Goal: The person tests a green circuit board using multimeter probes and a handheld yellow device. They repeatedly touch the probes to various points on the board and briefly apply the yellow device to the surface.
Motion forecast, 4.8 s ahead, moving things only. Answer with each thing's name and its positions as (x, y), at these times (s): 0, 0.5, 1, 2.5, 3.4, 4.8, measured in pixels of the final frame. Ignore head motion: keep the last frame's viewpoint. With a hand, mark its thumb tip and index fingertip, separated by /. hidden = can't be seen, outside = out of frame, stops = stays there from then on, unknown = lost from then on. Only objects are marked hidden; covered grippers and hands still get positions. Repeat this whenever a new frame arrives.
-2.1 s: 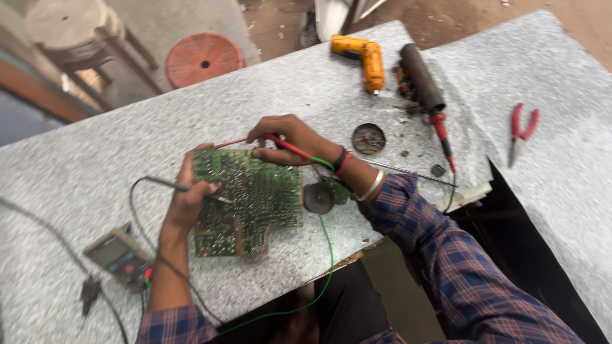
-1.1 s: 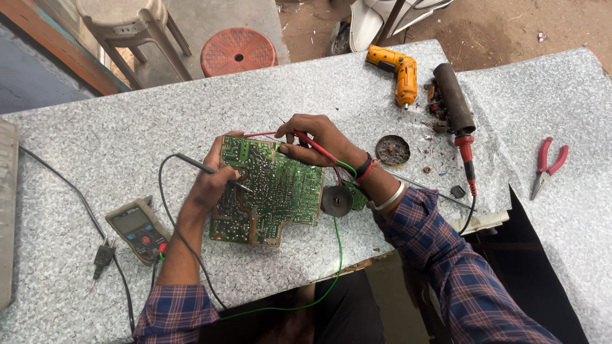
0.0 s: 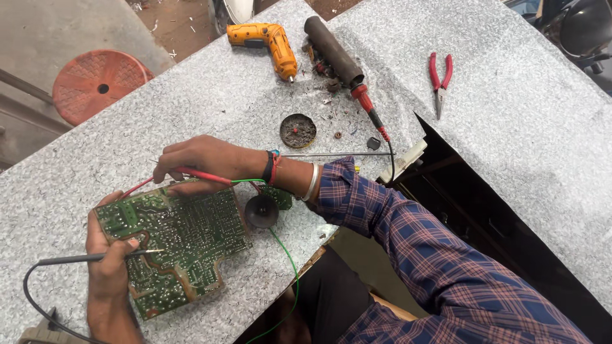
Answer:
green circuit board: (174, 245) (191, 273) (201, 274) (171, 308) (151, 297) (147, 300)
black multimeter probe: (91, 257) (107, 287) (121, 291) (87, 324) (61, 316) (59, 318)
red multimeter probe: (201, 175) (218, 203) (227, 209) (199, 238) (181, 227) (176, 231)
left hand: (132, 243)/(118, 193) (148, 271)/(133, 220) (160, 274)/(144, 226) (128, 307)/(113, 249) (104, 297)/(91, 238) (101, 300)/(88, 242)
right hand: (173, 197)/(159, 180) (190, 227)/(177, 211) (198, 233)/(188, 218) (162, 268)/(153, 249) (138, 258)/(132, 237) (136, 261)/(128, 240)

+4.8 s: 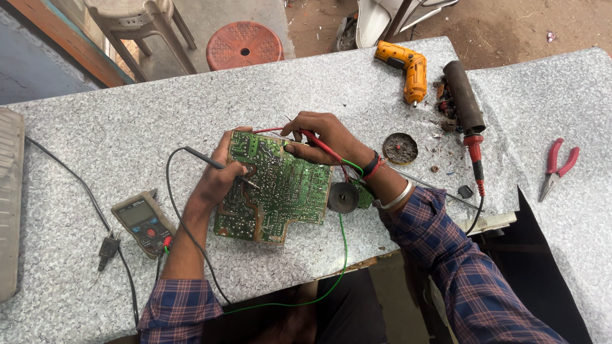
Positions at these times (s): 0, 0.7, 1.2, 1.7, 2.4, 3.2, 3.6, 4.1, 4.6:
green circuit board: (272, 186) (265, 177) (261, 155) (258, 140) (261, 130) (267, 122) (267, 128) (264, 133) (262, 136)
black multimeter probe: (214, 163) (210, 155) (209, 133) (208, 121) (212, 110) (218, 102) (220, 107) (217, 114) (215, 116)
red multimeter probe: (320, 144) (311, 137) (307, 114) (302, 101) (302, 92) (308, 85) (306, 91) (303, 96) (303, 100)
left hand: (246, 166)/(255, 122) (239, 158)/(249, 114) (237, 136)/(247, 93) (235, 123)/(245, 83) (240, 111)/(249, 73) (246, 105)/(253, 68) (247, 108)/(254, 73) (243, 115)/(251, 80) (241, 116)/(239, 72)
right hand: (286, 150)/(283, 134) (274, 141)/(273, 127) (269, 119)/(268, 104) (265, 106)/(264, 93) (265, 95)/(265, 85) (276, 89)/(274, 79) (273, 94)/(271, 84) (271, 102)/(269, 91) (270, 105)/(269, 94)

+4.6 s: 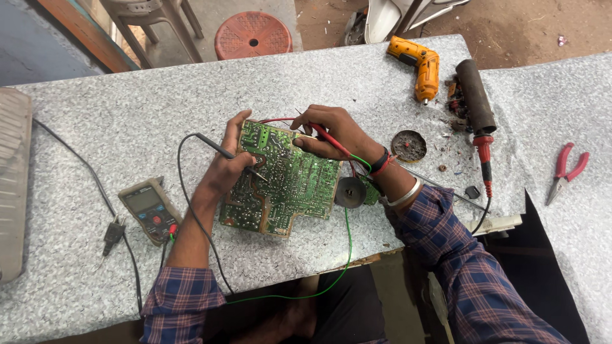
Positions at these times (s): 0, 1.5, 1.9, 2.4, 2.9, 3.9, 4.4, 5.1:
green circuit board: (280, 178) (252, 120) (279, 121) (296, 125) (283, 129) (273, 138) (273, 139) (275, 147)
black multimeter probe: (226, 153) (204, 99) (229, 100) (243, 104) (229, 109) (225, 120) (224, 121) (221, 132)
red multimeter probe: (331, 139) (286, 86) (309, 86) (332, 88) (322, 90) (306, 105) (304, 106) (312, 110)
left hand: (257, 155)/(255, 100) (225, 76)/(237, 67) (249, 80)/(258, 70) (262, 86)/(271, 75) (251, 89)/(260, 76) (246, 97)/(255, 85) (246, 99)/(255, 86) (244, 110)/(256, 96)
right hand: (292, 144)/(291, 128) (266, 89)/(268, 83) (292, 89)/(294, 84) (316, 91)/(316, 87) (306, 93)/(306, 88) (292, 111)/(291, 106) (289, 112)/(288, 107) (297, 111)/(295, 111)

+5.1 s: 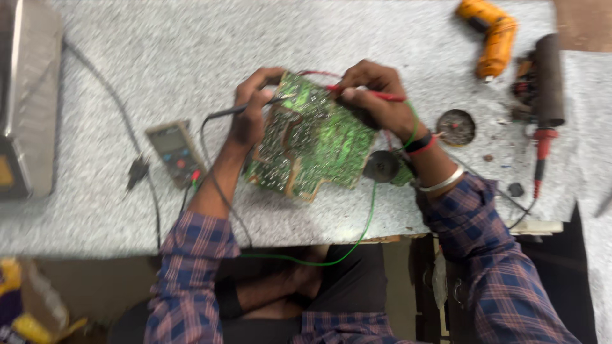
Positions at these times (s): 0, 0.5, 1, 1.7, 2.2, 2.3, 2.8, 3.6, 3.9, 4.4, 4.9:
green circuit board: (308, 137) (306, 125) (308, 118) (314, 114) (317, 115) (317, 115) (334, 100) (346, 114) (354, 125) (366, 144) (366, 144)
black multimeter probe: (241, 109) (245, 97) (250, 89) (261, 85) (267, 86) (267, 83) (291, 59) (310, 57) (325, 67) (372, 80) (386, 92)
red multimeter probe: (366, 94) (352, 89) (366, 84) (369, 82) (376, 80) (376, 79) (397, 58) (416, 57) (420, 55) (433, 67) (444, 85)
left hand: (275, 84)/(293, 64) (269, 73)/(291, 58) (274, 66)/(293, 52) (287, 64)/(303, 49) (293, 64)/(308, 51) (292, 61)/(309, 49) (319, 34)/(333, 25) (341, 40)/(353, 33) (333, 32)/outside (380, 72)/(376, 8) (403, 85)/(390, 24)
right hand: (345, 93)/(342, 91) (336, 90)/(333, 81) (344, 89)/(340, 92) (349, 87)/(340, 90) (357, 84)/(348, 90) (355, 83)/(347, 88) (377, 63)/(367, 69) (395, 63)/(382, 69) (407, 58)/(393, 48) (413, 97)/(409, 71) (425, 100)/(423, 91)

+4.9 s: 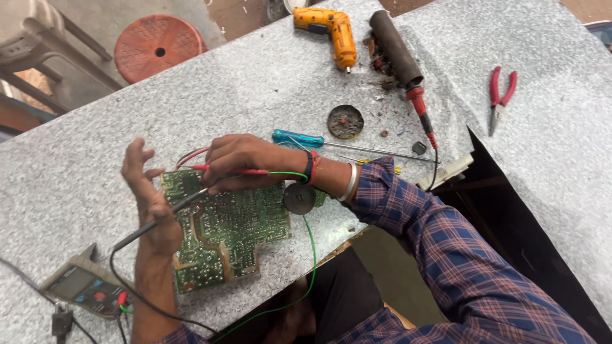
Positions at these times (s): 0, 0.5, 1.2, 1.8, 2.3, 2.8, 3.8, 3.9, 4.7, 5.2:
green circuit board: (227, 227) (227, 227) (213, 261) (205, 285) (207, 291) (205, 299) (203, 311) (202, 318) (192, 320) (192, 325)
black multimeter probe: (158, 220) (170, 228) (63, 247) (98, 251) (139, 254) (143, 269) (145, 279) (142, 288) (123, 298) (122, 303)
red multimeter probe: (229, 170) (244, 199) (200, 225) (205, 227) (207, 236) (218, 239) (213, 262) (207, 270) (199, 265) (199, 272)
left hand: (156, 216)/(134, 141) (179, 229)/(179, 216) (34, 238)/(59, 218) (117, 234)/(105, 232) (162, 246)/(151, 238) (178, 256)/(155, 253) (184, 268)/(172, 258) (181, 270)/(171, 264) (133, 268)/(149, 293) (120, 276)/(148, 292)
right hand: (215, 197)/(210, 188) (227, 208)/(225, 202) (190, 229)/(188, 224) (195, 221)/(167, 193) (205, 245)/(181, 223) (202, 232)/(187, 218) (199, 250)/(188, 245) (196, 256)/(179, 245) (192, 274)/(183, 249) (188, 273)/(182, 255)

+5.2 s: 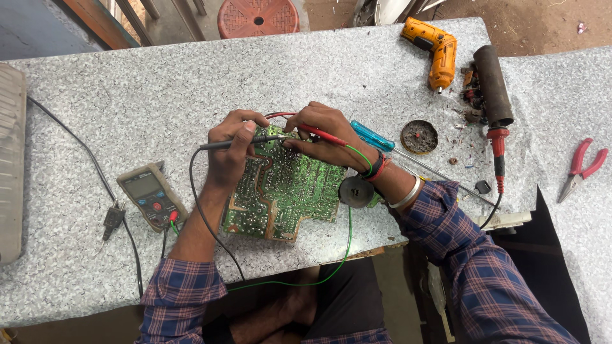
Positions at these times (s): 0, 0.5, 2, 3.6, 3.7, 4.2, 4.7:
green circuit board: (282, 183) (272, 177) (229, 162) (275, 196) (270, 197) (251, 214) (258, 206)
black multimeter probe: (241, 142) (222, 134) (189, 128) (211, 156) (207, 158) (190, 170) (196, 164)
red multimeter probe: (318, 132) (320, 121) (295, 118) (314, 120) stops
yellow electric screwdriver: (440, 46) (440, 46) (440, 46) hidden (427, 54) (387, 96) (385, 80)
left hand: (253, 117)/(256, 147) (231, 109)/(248, 126) (199, 108)/(205, 122) (227, 135)/(231, 149) (224, 137)/(226, 155) (205, 146)/(212, 161) (210, 139)/(220, 152)
right hand: (287, 148)/(289, 132) (290, 112)/(280, 98) (258, 120)/(255, 119) unknown

